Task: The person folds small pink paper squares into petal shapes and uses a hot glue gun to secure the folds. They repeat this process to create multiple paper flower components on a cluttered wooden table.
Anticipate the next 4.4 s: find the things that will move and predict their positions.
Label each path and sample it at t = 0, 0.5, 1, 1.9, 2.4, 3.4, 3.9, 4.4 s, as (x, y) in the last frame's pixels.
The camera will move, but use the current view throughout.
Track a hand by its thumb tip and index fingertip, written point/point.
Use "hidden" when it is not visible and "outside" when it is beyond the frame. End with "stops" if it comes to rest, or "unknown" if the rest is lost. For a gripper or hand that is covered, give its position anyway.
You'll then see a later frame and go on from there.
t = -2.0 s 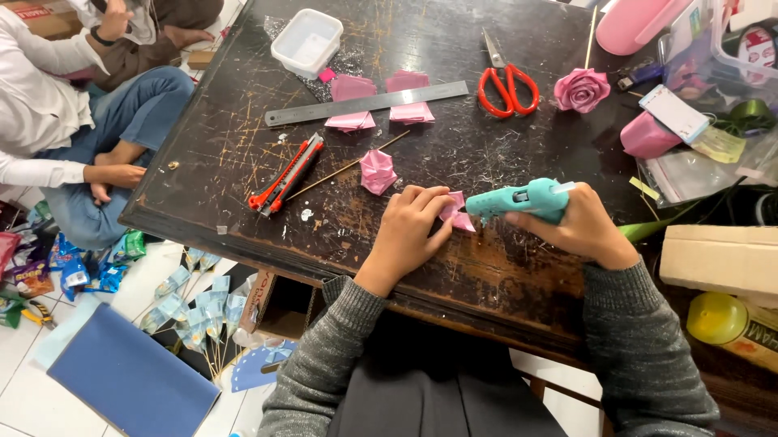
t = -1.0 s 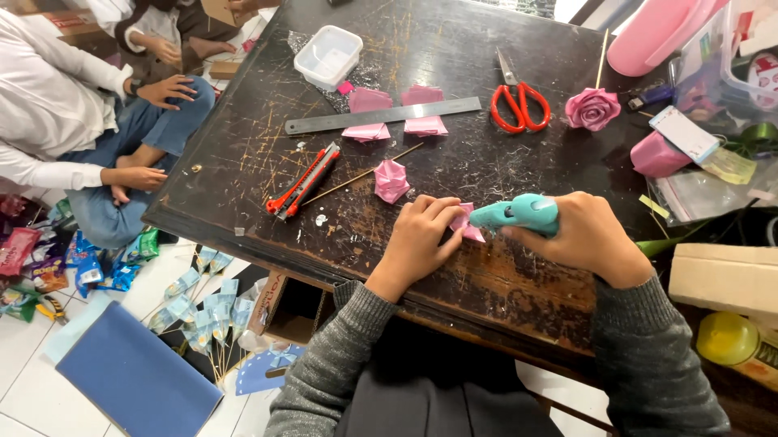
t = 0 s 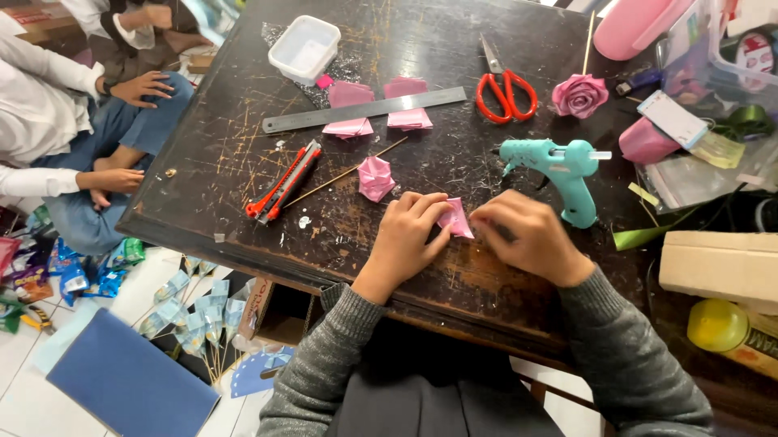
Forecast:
pink folded paper petal: (456, 218) (450, 215) (449, 214) (448, 216) (424, 213) (446, 213) stops
left hand: (449, 229)/(450, 209) (448, 227)/(448, 209) (446, 227)/(448, 208) (449, 232)/(442, 199) (427, 227)/(438, 193) (437, 220)/(422, 176) (444, 217)/(425, 175) (438, 216)/(423, 188)
right hand: (473, 223)/(471, 219) (461, 232)/(462, 230) (456, 217)/(456, 215) (457, 222)/(445, 193) (474, 208)/(481, 221) (450, 226)/(446, 217) (452, 222)/(453, 215) (453, 218)/(451, 213)

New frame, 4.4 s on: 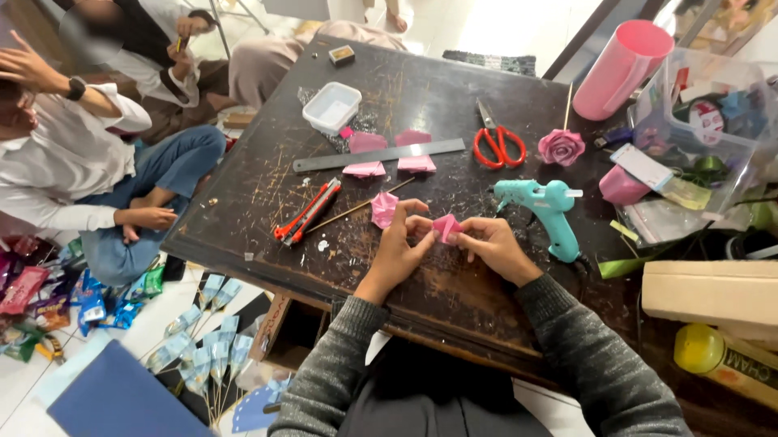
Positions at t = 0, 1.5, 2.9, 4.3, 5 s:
teal hot glue gun: (543, 206) (543, 206) (543, 206) (543, 206) (528, 199)
pink folded paper petal: (446, 228) (423, 203) (359, 187) stops
pink paper piece: hidden hidden (410, 164) (448, 210) (452, 230)
left hand: (438, 236)/(426, 211) (412, 210)/(415, 201) (357, 182)/(362, 174) (430, 205)/(434, 199) (446, 256)/(460, 222)
right hand: (451, 237)/(450, 234) (455, 223)/(452, 219) (415, 171)/(425, 165) (456, 247)/(462, 217) (500, 205)/(507, 216)

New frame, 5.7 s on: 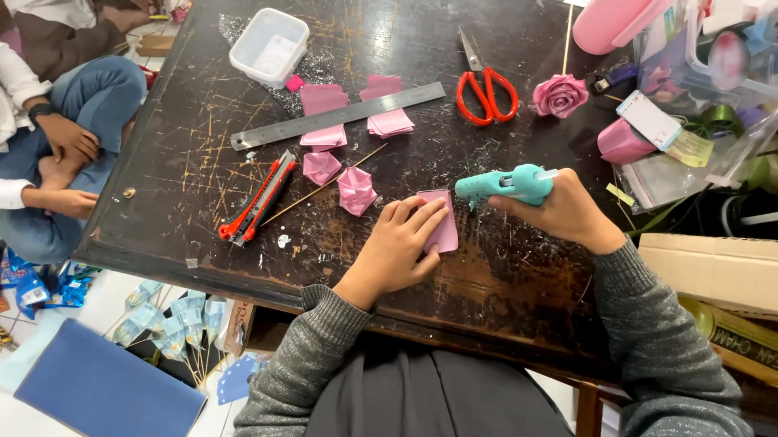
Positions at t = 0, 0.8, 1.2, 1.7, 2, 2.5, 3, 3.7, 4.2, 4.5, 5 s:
teal hot glue gun: (513, 186) (502, 181) (536, 149) (533, 158) (533, 158) (533, 158) (533, 158) (533, 158) (530, 156) (535, 195) (520, 235)
left hand: (433, 250)/(446, 210) (433, 251)/(446, 211) (432, 253)/(437, 211) (437, 255)/(433, 216) (437, 254)/(430, 212) (437, 251)/(420, 198) (432, 233)/(420, 203) (430, 240)/(428, 215) (428, 239)/(428, 220) (428, 241)/(429, 212) (433, 238)/(433, 205)
right hand: (488, 197)/(521, 203) (485, 200)/(519, 201) (501, 161)/(526, 168) (470, 214)/(474, 203) (455, 209)/(450, 200) (456, 219)/(440, 211) (454, 220)/(445, 218) (546, 194)/(570, 181) (515, 167)/(510, 157) (525, 209)/(514, 207) (509, 258)/(527, 254)

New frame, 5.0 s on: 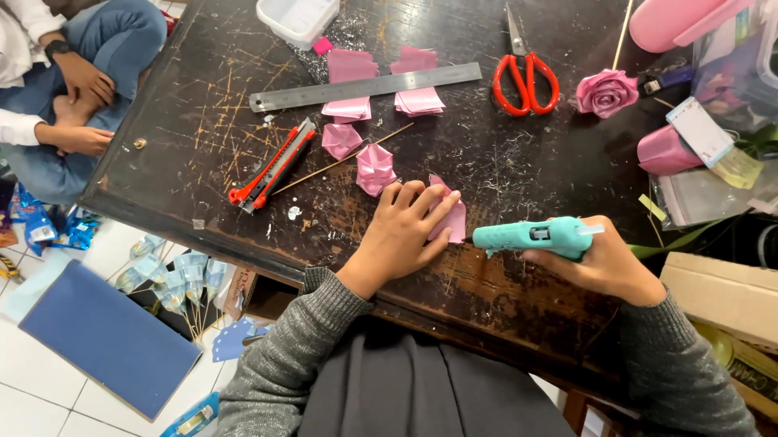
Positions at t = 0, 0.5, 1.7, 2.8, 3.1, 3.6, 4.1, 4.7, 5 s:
teal hot glue gun: (543, 237) (536, 240) (561, 173) stops
left hand: (450, 228)/(456, 194) (450, 230)/(454, 194) (456, 252)/(453, 195) (440, 233)/(456, 191) (435, 231)/(445, 176) (439, 234)/(449, 179) (439, 235)/(449, 201) (439, 232)/(444, 218) (439, 229)/(442, 216)
right hand: (528, 260)/(547, 258) (520, 262)/(551, 258) (542, 183)/(541, 187) (464, 220)/(461, 216) (458, 217)/(459, 213) (453, 219)/(461, 214) (449, 217)/(459, 214) (466, 210)/(472, 191) (455, 226)/(470, 199)

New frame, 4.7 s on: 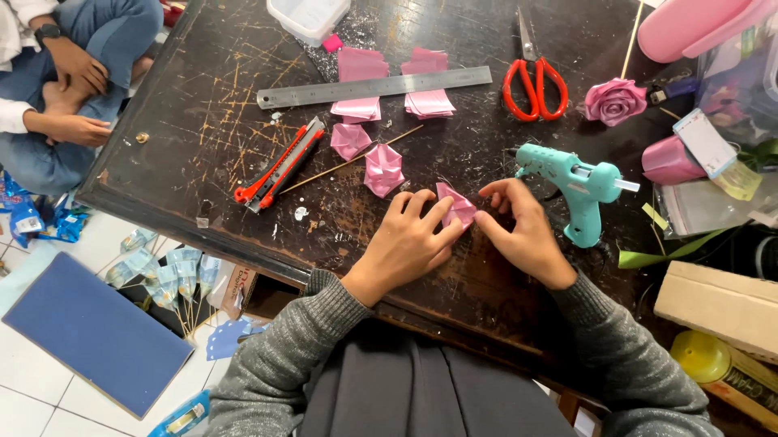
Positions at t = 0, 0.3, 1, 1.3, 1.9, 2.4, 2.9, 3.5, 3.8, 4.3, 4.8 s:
teal hot glue gun: (575, 182) (575, 182) (575, 182) (578, 183) (546, 222) (540, 221) (534, 219) (583, 168) (579, 173) stops
pink paper piece: (457, 208) (457, 205) (465, 217) (466, 219) (466, 221) (465, 221) (465, 221) (464, 222) (468, 223) stops
left hand: (449, 236)/(456, 222) (449, 233)/(453, 220) (453, 205)/(453, 198) (455, 208)/(446, 205) (455, 225)/(460, 210) stops
right hand: (476, 215)/(482, 195) (465, 230)/(480, 203) (578, 214)/(632, 211) (572, 203)/(590, 186) (519, 236)/(550, 241) (514, 234)/(558, 245) (511, 231)/(554, 244) (549, 170)/(562, 186) (624, 193)/(700, 144) (470, 203)/(472, 193) (468, 206)/(471, 200)

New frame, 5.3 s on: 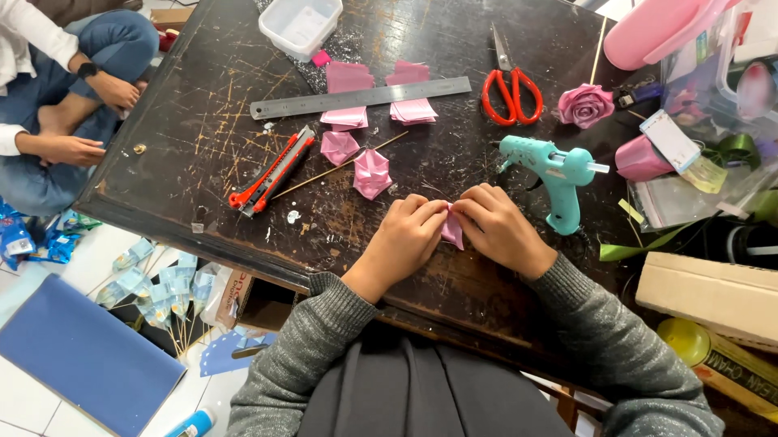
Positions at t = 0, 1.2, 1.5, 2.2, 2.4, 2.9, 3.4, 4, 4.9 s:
teal hot glue gun: (553, 170) (554, 169) (532, 211) (521, 222) (519, 222) (555, 179) stops
left hand: (440, 226)/(449, 211) (440, 232)/(450, 209) (441, 232)/(452, 208) (441, 231)/(450, 207) (441, 231)/(451, 207) (440, 231)/(450, 208) (441, 232)/(451, 207) (442, 233)/(451, 208) (451, 235)/(448, 189)
right hand: (453, 215)/(454, 212) (526, 185)/(552, 200) (508, 228)/(513, 221) (505, 239)/(525, 234) (502, 240)/(522, 232) (526, 180)/(550, 214) (457, 249)/(456, 238) (455, 231)/(456, 229) (457, 227)/(458, 188)

